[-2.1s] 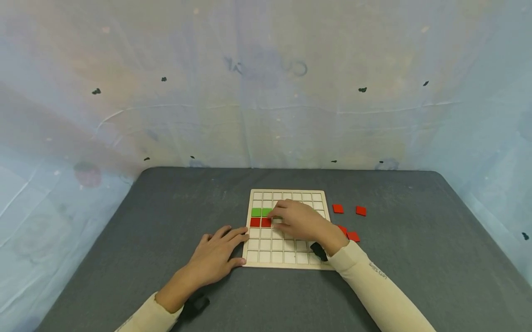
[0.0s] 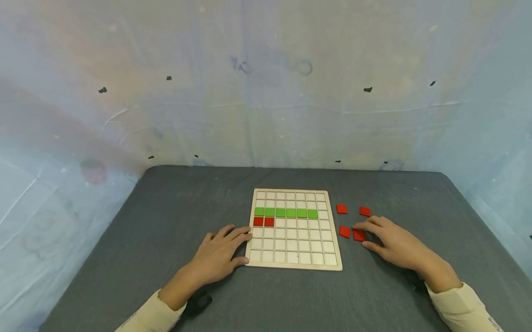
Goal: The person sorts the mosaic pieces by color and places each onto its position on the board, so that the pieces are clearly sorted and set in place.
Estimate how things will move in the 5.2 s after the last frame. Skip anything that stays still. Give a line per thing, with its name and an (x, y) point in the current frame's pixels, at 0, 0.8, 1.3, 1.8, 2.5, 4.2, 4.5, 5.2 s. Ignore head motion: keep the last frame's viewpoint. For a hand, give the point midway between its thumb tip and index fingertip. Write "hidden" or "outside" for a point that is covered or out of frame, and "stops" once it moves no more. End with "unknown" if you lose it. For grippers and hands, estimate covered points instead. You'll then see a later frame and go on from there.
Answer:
red square tile: (359, 236) (359, 236) (359, 236) (359, 237) (361, 236) (345, 236) (342, 236) (334, 236)
right hand: (355, 238) (355, 239) (354, 239) (354, 239) (355, 238) (339, 239) (335, 240) (327, 240)

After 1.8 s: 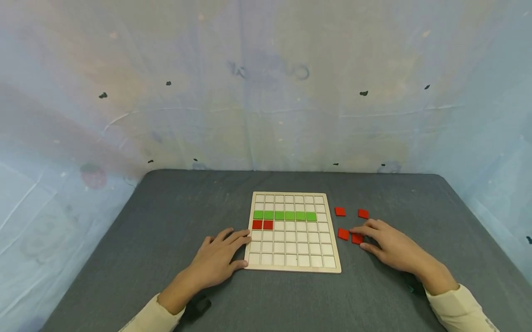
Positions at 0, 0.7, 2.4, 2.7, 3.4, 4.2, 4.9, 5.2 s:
red square tile: (357, 239) (359, 238) (344, 238) (341, 238) (332, 238) (321, 236) (309, 227) (301, 222)
right hand: (352, 241) (353, 240) (338, 241) (334, 242) (326, 242) (317, 240) (305, 231) (297, 226)

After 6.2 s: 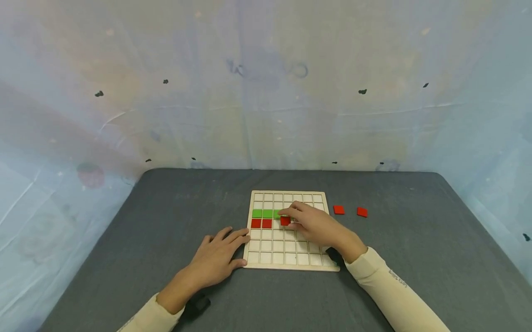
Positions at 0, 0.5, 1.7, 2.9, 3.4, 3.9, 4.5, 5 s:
right hand: (280, 223) (273, 224) (273, 227) (275, 228) (306, 226) (338, 229) (335, 234) (336, 235)

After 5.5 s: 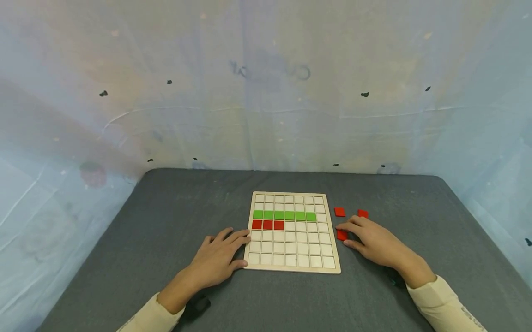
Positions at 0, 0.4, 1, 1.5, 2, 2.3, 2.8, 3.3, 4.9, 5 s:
red square tile: (342, 235) (342, 235) (342, 235) (342, 234) (341, 234) (340, 233) (332, 233) (327, 232) (312, 231) (311, 231)
right hand: (337, 237) (338, 237) (337, 237) (337, 237) (337, 237) (334, 236) (327, 236) (322, 237) (307, 234) (306, 234)

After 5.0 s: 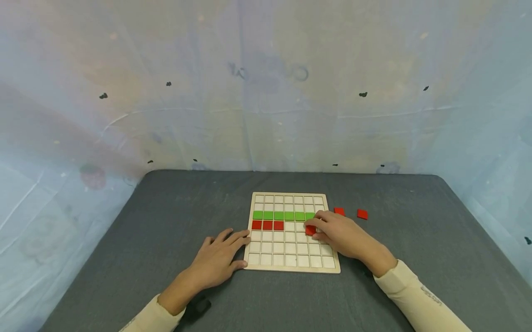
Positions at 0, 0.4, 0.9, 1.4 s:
red square tile: (311, 231) (307, 227) (300, 223) (292, 219)
right hand: (306, 234) (303, 232) (296, 228) (289, 224)

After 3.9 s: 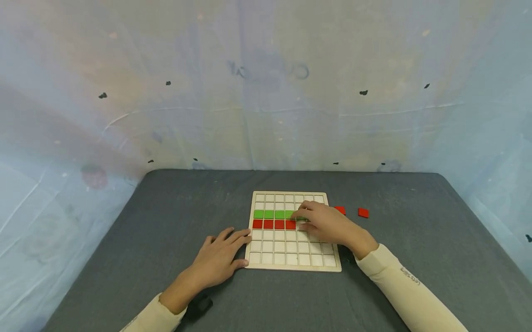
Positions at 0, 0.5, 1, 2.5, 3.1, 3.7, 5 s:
right hand: (293, 226) (332, 217) (355, 214) (361, 217) stops

